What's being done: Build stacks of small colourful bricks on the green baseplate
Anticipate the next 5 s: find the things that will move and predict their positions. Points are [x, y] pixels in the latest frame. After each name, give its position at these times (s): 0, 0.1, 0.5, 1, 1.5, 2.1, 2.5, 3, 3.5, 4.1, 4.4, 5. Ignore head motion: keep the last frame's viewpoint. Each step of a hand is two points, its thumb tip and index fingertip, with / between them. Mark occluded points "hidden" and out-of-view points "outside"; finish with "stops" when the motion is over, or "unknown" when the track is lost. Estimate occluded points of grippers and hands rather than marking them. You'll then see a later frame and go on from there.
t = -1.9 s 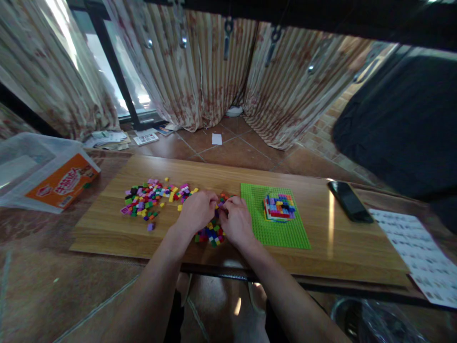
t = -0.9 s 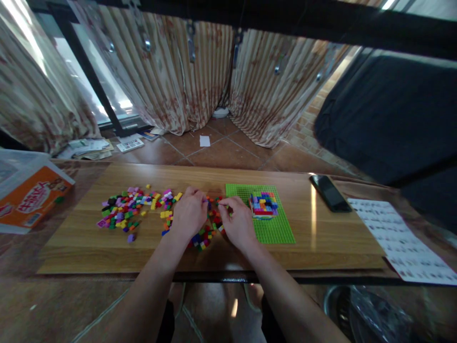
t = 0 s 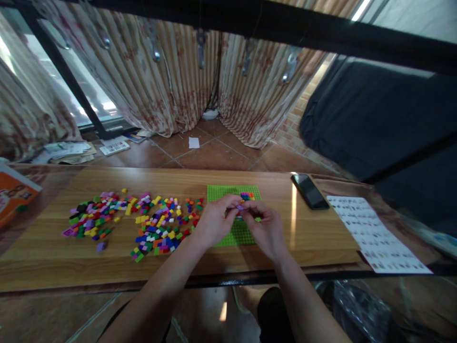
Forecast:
small white brick: hidden hidden hidden hidden hidden hidden hidden hidden hidden [203, 228] [209, 217] hidden
left hand: [238, 210]/[245, 203] [238, 209]/[246, 204] [225, 204]/[231, 197] [229, 208]/[236, 200] [227, 212]/[234, 190] [230, 215]/[238, 191] [225, 215]/[234, 192] [198, 199]/[202, 182] [186, 196]/[189, 182] [190, 199]/[196, 190] [209, 211]/[208, 221] [220, 213]/[219, 215]
right hand: [243, 211]/[240, 208] [243, 211]/[240, 210] [245, 206]/[243, 205] [241, 203]/[238, 204] [240, 204]/[237, 205] [238, 205]/[236, 206] [238, 210]/[236, 206] [215, 224]/[207, 219] [209, 224]/[205, 224] [204, 230]/[202, 229] [210, 219]/[209, 216] [219, 211]/[217, 211]

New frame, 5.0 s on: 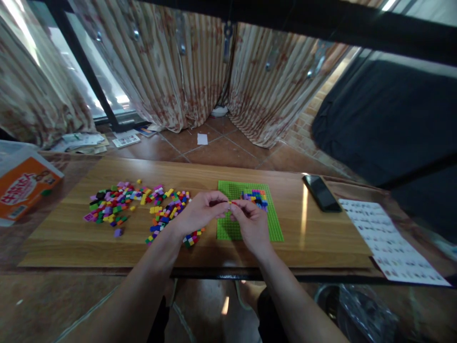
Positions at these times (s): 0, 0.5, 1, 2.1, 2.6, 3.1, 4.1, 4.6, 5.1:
small red brick: [233, 203] [240, 203] [251, 198] [244, 200] hidden hidden hidden hidden hidden
small yellow brick: hidden hidden hidden hidden hidden hidden [245, 199] [244, 198] [216, 182]
left hand: [233, 207]/[231, 210] [242, 208]/[239, 211] [230, 199]/[229, 198] [241, 209]/[247, 200] [240, 216]/[248, 206] [232, 196]/[237, 196] [244, 203]/[245, 202] [248, 203]/[246, 204] [219, 182]/[217, 186]
right hand: [232, 206]/[229, 205] [242, 204]/[236, 207] [255, 199]/[253, 200] [247, 200]/[244, 202] [248, 203]/[244, 202] [265, 199]/[260, 194] [249, 205]/[247, 202] [247, 204]/[244, 206] [278, 196]/[276, 193]

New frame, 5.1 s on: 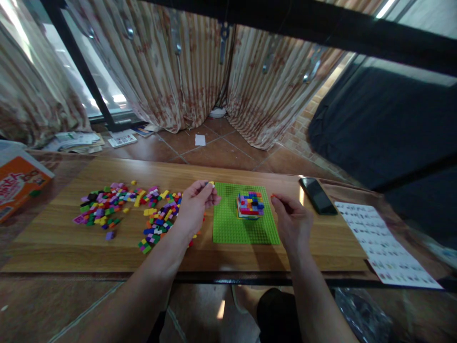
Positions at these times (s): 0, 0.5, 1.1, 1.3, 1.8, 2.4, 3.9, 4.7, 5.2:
small orange brick: [272, 196] [249, 202] [248, 202] [249, 202] [249, 202] hidden hidden hidden hidden
small yellow brick: [212, 184] [221, 191] [220, 191] [220, 191] [222, 193] [222, 193] [232, 200] [232, 201] [236, 201]
left hand: [216, 184]/[213, 188] [225, 192]/[222, 195] [223, 192]/[222, 196] [224, 191]/[221, 195] [225, 192]/[222, 197] [226, 193]/[223, 197] [233, 204]/[233, 205] [233, 205]/[233, 206] [236, 205]/[237, 206]
right hand: [275, 198]/[272, 196] [253, 204]/[250, 203] [249, 202]/[251, 203] [250, 204]/[251, 205] [251, 205]/[249, 205] [252, 199]/[257, 192] [267, 192]/[262, 191] [249, 200]/[253, 190] [258, 198]/[256, 190]

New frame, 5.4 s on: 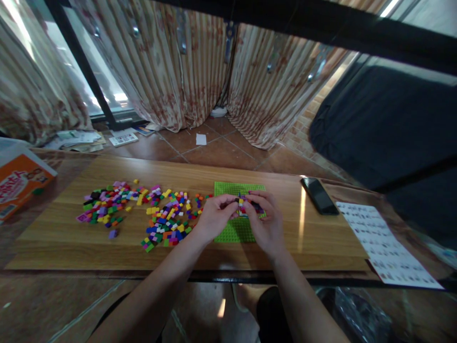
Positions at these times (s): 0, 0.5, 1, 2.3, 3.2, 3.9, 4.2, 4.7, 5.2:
small yellow brick: [241, 201] [248, 203] [260, 202] [252, 200] hidden [254, 200] [250, 199] stops
left hand: [241, 205]/[243, 204] [248, 207]/[250, 212] [231, 198]/[231, 202] [233, 203]/[234, 206] stops
right hand: [248, 203]/[246, 199] [250, 205]/[247, 209] [263, 201]/[261, 204] [256, 202]/[250, 202] [254, 199]/[246, 202] [258, 201]/[253, 200] [255, 201]/[249, 202] [253, 201]/[248, 203] [260, 197]/[262, 188]

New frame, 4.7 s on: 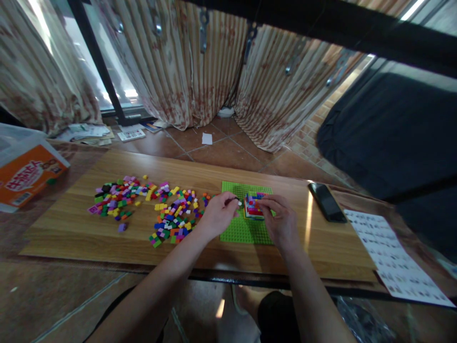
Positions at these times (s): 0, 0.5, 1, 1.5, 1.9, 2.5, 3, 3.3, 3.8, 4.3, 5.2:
small white brick: [240, 203] [240, 204] [241, 204] [241, 206] [246, 206] [247, 207] [263, 202] [258, 202] [252, 202] hidden hidden
left hand: [238, 202]/[239, 205] [239, 203]/[239, 207] [239, 203]/[240, 207] [241, 205]/[241, 208] [248, 206]/[246, 209] [251, 204]/[246, 213] [246, 202]/[249, 207] [246, 203]/[248, 204] [240, 204]/[242, 205] [240, 205]/[243, 207] [244, 209]/[250, 206]
right hand: [260, 203]/[255, 205] [267, 199]/[269, 190] [260, 199]/[264, 191] [266, 196]/[267, 190] [257, 207]/[254, 200] [248, 211]/[245, 209] [267, 203]/[266, 201] [267, 203]/[265, 199] [255, 205]/[248, 203] [255, 205]/[252, 203] [254, 207]/[248, 205]

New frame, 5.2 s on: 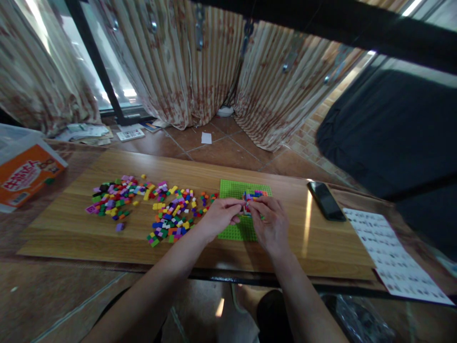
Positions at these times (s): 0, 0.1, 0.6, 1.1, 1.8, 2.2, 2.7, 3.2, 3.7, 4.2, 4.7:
small black brick: hidden hidden hidden hidden [245, 205] [246, 207] [259, 203] [253, 202] hidden hidden hidden
right hand: [252, 206]/[246, 204] [252, 206]/[246, 204] [250, 206]/[246, 206] [260, 205]/[256, 199] [247, 211]/[245, 208] [248, 212]/[245, 209] [264, 205]/[260, 203] [258, 204]/[253, 201] [256, 207]/[250, 203] stops

